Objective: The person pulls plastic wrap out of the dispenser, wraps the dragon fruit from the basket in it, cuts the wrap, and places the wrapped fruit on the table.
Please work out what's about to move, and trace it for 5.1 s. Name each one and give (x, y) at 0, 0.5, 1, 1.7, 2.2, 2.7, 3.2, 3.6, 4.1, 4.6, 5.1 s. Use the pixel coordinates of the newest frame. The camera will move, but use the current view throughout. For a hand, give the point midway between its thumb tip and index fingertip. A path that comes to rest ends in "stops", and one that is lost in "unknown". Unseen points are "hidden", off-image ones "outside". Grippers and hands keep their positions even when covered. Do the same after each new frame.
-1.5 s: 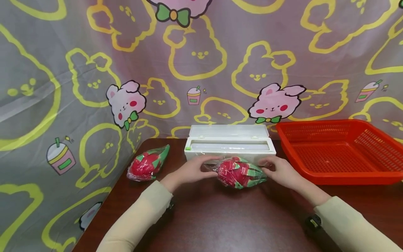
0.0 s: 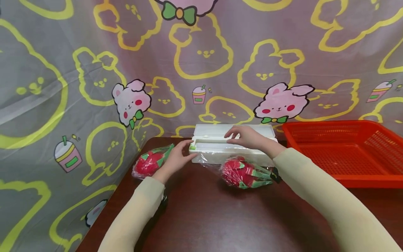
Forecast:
right hand: (226, 141) (208, 142) (202, 145) (202, 143) (201, 144) (196, 146) (194, 149) (193, 149) (196, 149) (199, 149) (200, 148)

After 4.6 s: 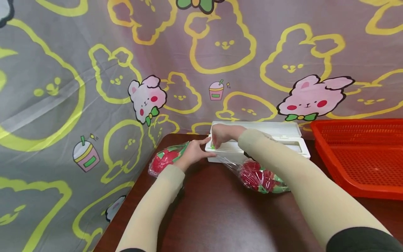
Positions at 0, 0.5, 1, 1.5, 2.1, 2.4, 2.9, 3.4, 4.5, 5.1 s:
right hand: (216, 148) (217, 148) (220, 149) (230, 150) (247, 151) (252, 151) (257, 152) (272, 153) (278, 154) (283, 154)

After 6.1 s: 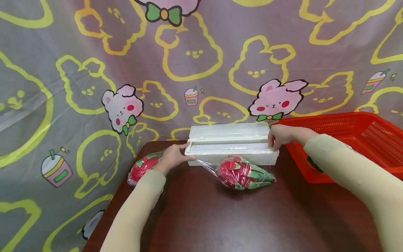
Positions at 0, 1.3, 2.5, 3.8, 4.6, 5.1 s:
left hand: (192, 150) (198, 153) (198, 155) (221, 166) (222, 164) (225, 164)
right hand: (271, 149) (268, 153) (266, 155) (257, 166) (251, 166) (244, 166)

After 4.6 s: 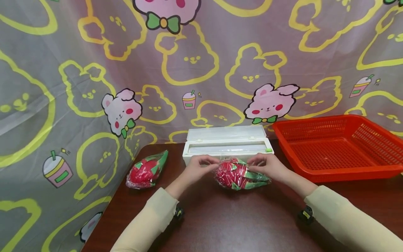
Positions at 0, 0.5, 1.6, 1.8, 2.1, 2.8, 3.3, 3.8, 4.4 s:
left hand: (219, 165) (222, 164) (223, 168) (224, 169) (225, 168) (224, 166) (219, 166) (209, 180) (212, 177)
right hand: (247, 167) (240, 167) (234, 168) (234, 168) (237, 164) (252, 177) stops

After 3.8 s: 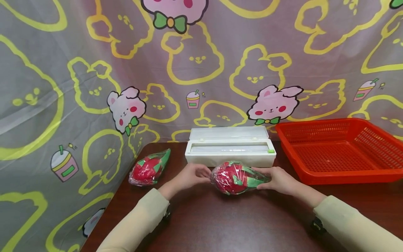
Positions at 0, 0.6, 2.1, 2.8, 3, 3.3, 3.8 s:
left hand: (211, 179) (214, 176) (221, 169) (219, 172) (215, 173) (213, 173) unknown
right hand: (253, 178) (253, 178) (262, 179) (265, 185) stops

